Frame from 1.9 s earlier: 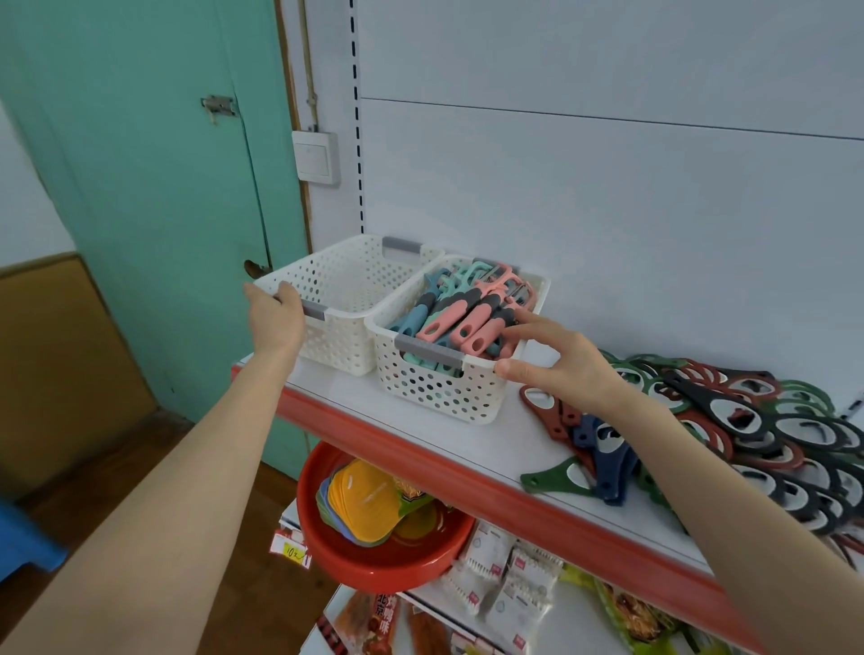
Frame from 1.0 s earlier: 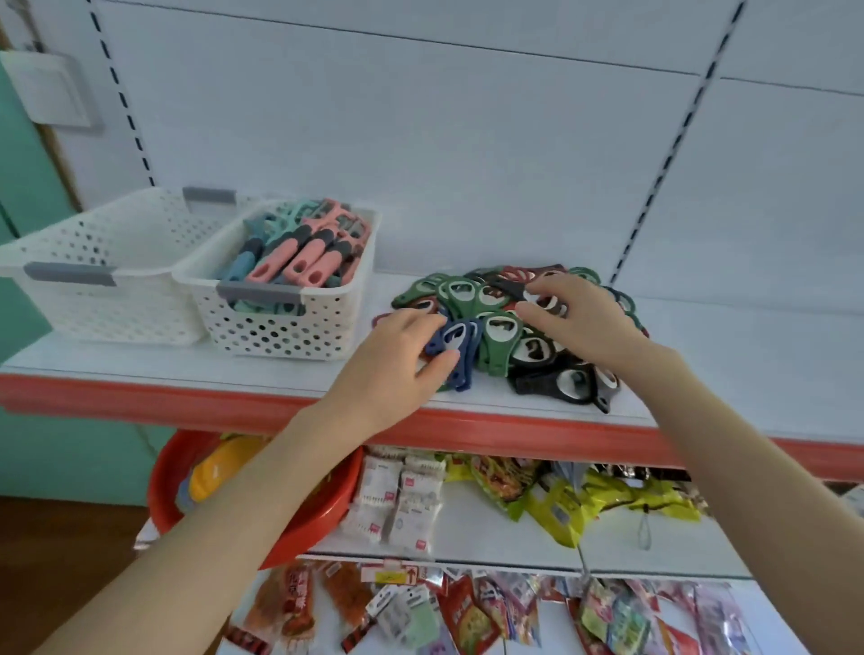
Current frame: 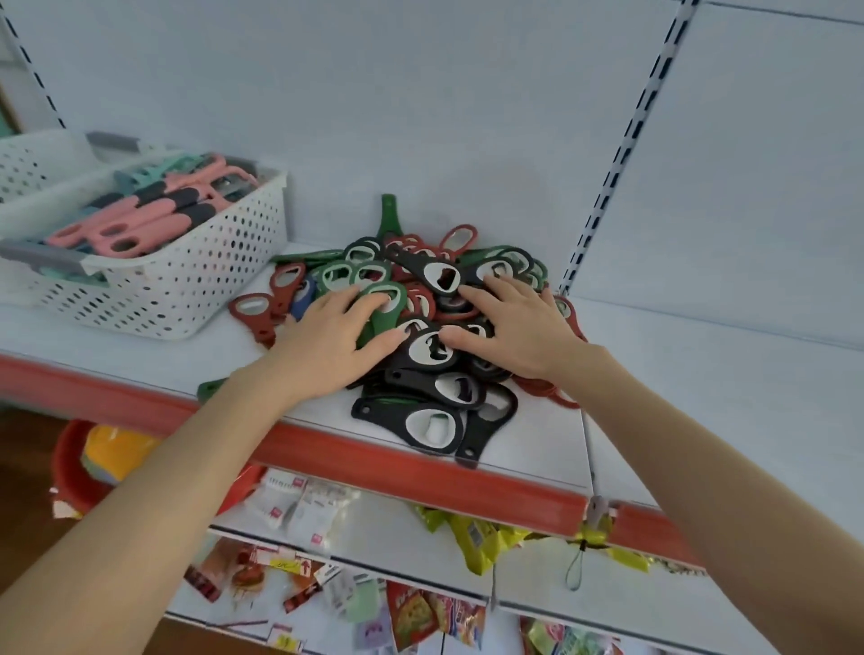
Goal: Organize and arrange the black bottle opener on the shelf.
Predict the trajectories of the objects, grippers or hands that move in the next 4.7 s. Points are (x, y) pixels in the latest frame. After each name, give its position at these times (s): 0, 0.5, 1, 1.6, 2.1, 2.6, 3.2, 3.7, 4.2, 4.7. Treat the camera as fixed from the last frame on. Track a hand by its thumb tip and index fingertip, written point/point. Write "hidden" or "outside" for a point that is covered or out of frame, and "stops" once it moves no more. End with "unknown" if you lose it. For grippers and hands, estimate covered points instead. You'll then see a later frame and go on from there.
stack of black bottle openers: hidden hidden (466, 361) (461, 302) (430, 310) (451, 301) (445, 319) (425, 312) (390, 315) (403, 316)
left hand: (411, 333)/(386, 296) (428, 367)/(415, 291) (463, 368)/(464, 329) (452, 248)/(482, 292) (448, 284)/(458, 292) (469, 266)/(489, 273) (459, 286)/(478, 288) (445, 259)/(459, 254) (415, 308)/(424, 281) (436, 286)/(430, 262)
right hand: (441, 329)/(458, 280) (500, 328)/(517, 285) (504, 351)/(526, 347) (520, 286)/(503, 277) (516, 374)/(561, 372) (572, 333)/(569, 316) (537, 354)/(562, 342) (565, 282)/(554, 280) (453, 414)/(478, 389) (496, 304)/(481, 305)

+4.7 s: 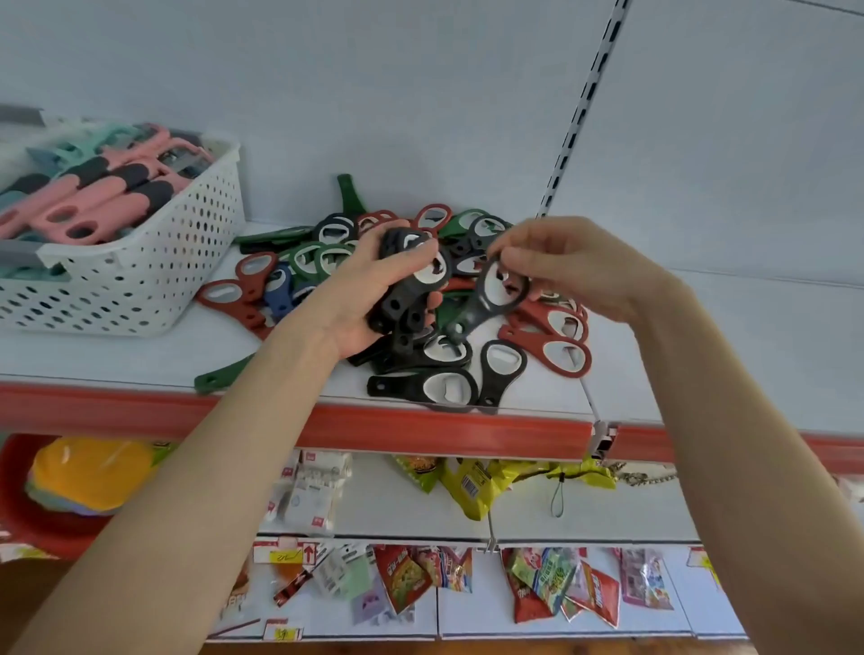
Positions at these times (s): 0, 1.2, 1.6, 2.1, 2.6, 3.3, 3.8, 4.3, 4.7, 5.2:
stack of black bottle openers: (406, 281) (447, 309) (473, 295) (658, 304) (712, 274) (732, 323) (727, 328) (742, 330) (729, 329) (726, 331)
left hand: (441, 247)/(425, 226) (467, 290)/(482, 284) (500, 272)/(494, 250) (701, 258)/(671, 264) (746, 252)/(722, 251) (726, 325)/(712, 293) (739, 328)/(709, 288) (733, 322)/(742, 307) (721, 322)/(699, 306) (715, 326)/(706, 295)
right hand: (497, 260)/(486, 261) (463, 363)/(515, 356) (516, 343)/(538, 347) (677, 282)/(665, 297) (742, 283)/(697, 293) (750, 340)/(729, 317) (738, 351)/(724, 297) (746, 348)/(731, 308) (745, 341)/(738, 327) (750, 349)/(730, 324)

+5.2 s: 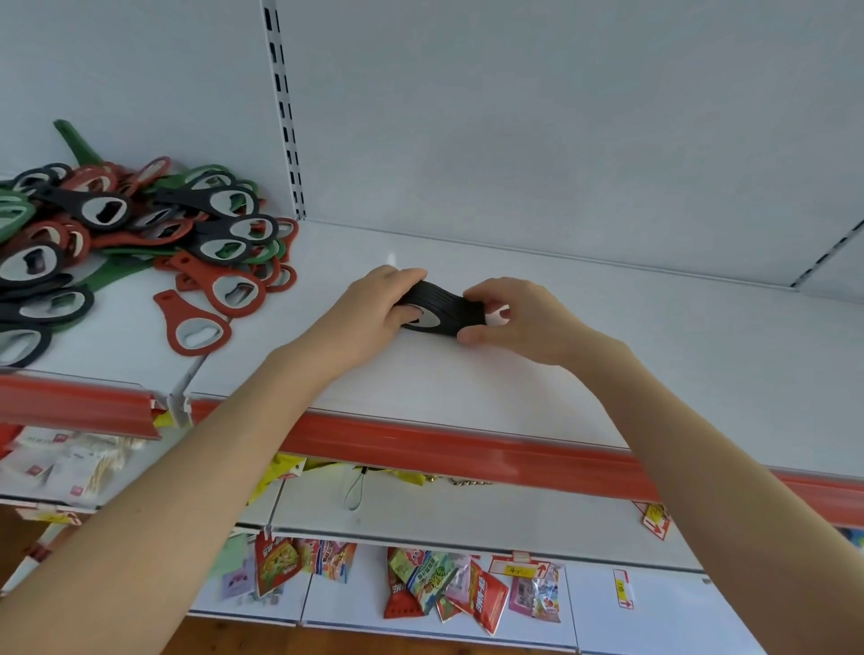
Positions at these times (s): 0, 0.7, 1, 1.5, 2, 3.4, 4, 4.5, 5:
stack of black bottle openers: (441, 309) (438, 303) (488, 287) (604, 306) (757, 305) (801, 290) (800, 290) (798, 289) (817, 284)
left hand: (419, 303)/(426, 268) (420, 294)/(421, 256) (470, 236)/(482, 255) (586, 274)/(599, 286) (738, 264)/(736, 285) (726, 320)/(678, 312) (718, 319)/(681, 308) (710, 320)/(683, 308) (722, 320)/(672, 317)
right hand: (457, 331)/(458, 303) (454, 331)/(456, 316) (504, 315)/(497, 315) (597, 334)/(620, 329) (758, 330)/(766, 330) (826, 283)/(822, 300) (828, 289)/(828, 305) (825, 289)/(813, 299) (812, 275)/(809, 290)

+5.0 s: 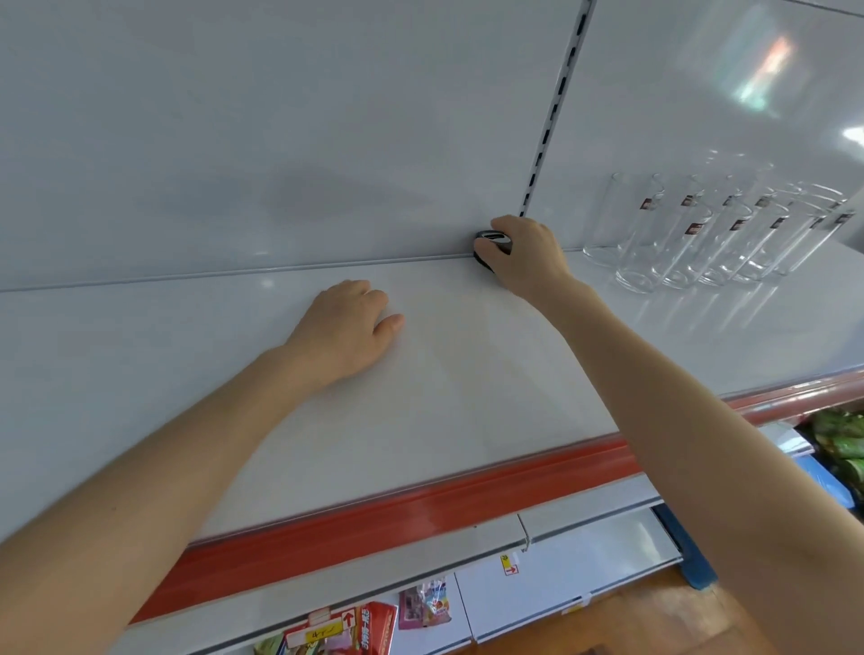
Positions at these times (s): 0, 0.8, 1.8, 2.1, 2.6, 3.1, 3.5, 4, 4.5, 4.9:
left hand: (402, 310)/(371, 315) outside unknown
right hand: (483, 240)/(490, 255) outside outside outside outside outside outside outside outside outside

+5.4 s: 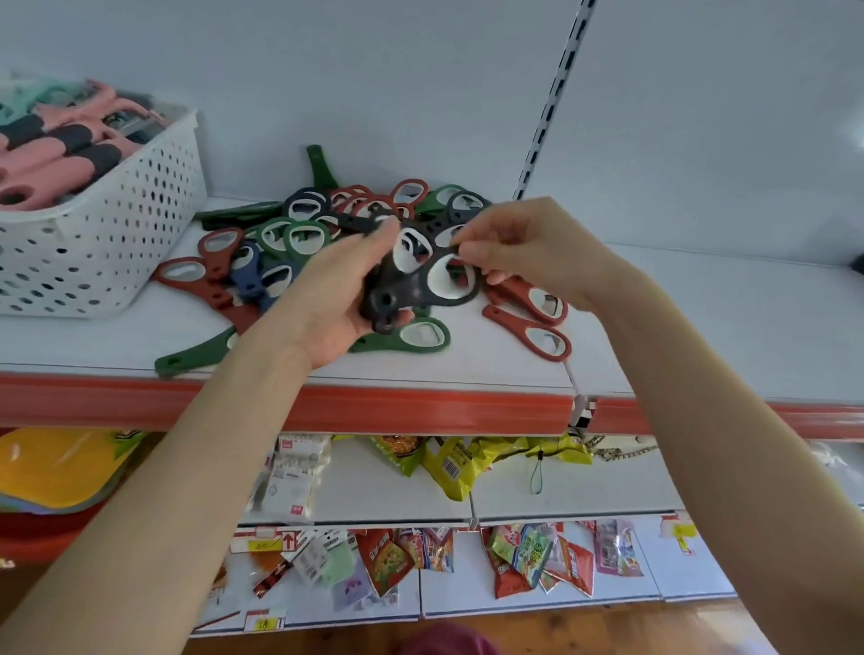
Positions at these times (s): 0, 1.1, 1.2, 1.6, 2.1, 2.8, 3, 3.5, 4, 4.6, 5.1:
stack of black bottle openers: (405, 274) (503, 233) (493, 231) (480, 229) (497, 231) (436, 224) (461, 226) (449, 240) (449, 264) (539, 248) (703, 296)
left hand: (410, 232)/(423, 244) (513, 229)/(521, 220) (503, 227)/(512, 217) (491, 228)/(499, 208) (523, 196)/(516, 205) (457, 214)/(434, 195) (472, 205)/(458, 198) (480, 260)/(464, 225) (480, 293)/(467, 258) (556, 235)/(536, 226) (709, 303)/(689, 253)
right hand: (458, 251)/(451, 248) (534, 197)/(537, 199) (531, 219)/(539, 230) (543, 257)/(544, 241) (542, 203)/(543, 193) (579, 194)/(566, 191) (535, 200)/(532, 201) (471, 186)/(439, 194) (457, 223)/(445, 209) (542, 276)/(523, 274) (713, 324)/(731, 306)

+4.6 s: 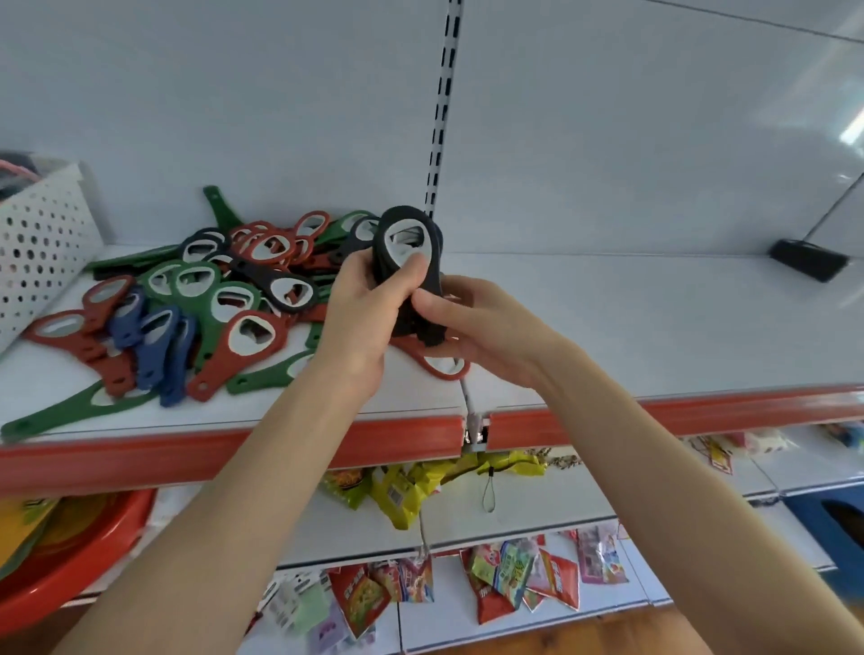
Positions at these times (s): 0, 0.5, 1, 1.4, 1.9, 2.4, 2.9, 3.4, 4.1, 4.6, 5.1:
stack of black bottle openers: (409, 270) (596, 300) (592, 321) (598, 322) (599, 330) (601, 332) (603, 334) (604, 329) (596, 327) (659, 318) (764, 293)
left hand: (422, 256)/(410, 248) (601, 307)/(579, 260) (628, 328)/(578, 282) (588, 344)/(575, 283) (603, 339)/(587, 301) (595, 333)/(581, 297) (590, 334)/(576, 292) (595, 326)/(578, 297) (581, 321)/(575, 301) (628, 284)/(643, 296) (748, 265)/(753, 279)
right hand: (409, 298)/(400, 297) (612, 326)/(622, 307) (603, 336)/(587, 316) (612, 338)/(599, 315) (605, 322)/(590, 304) (612, 359)/(601, 303) (623, 358)/(606, 315) (626, 348)/(608, 307) (619, 342)/(603, 323) (682, 323)/(671, 328) (771, 314)/(771, 300)

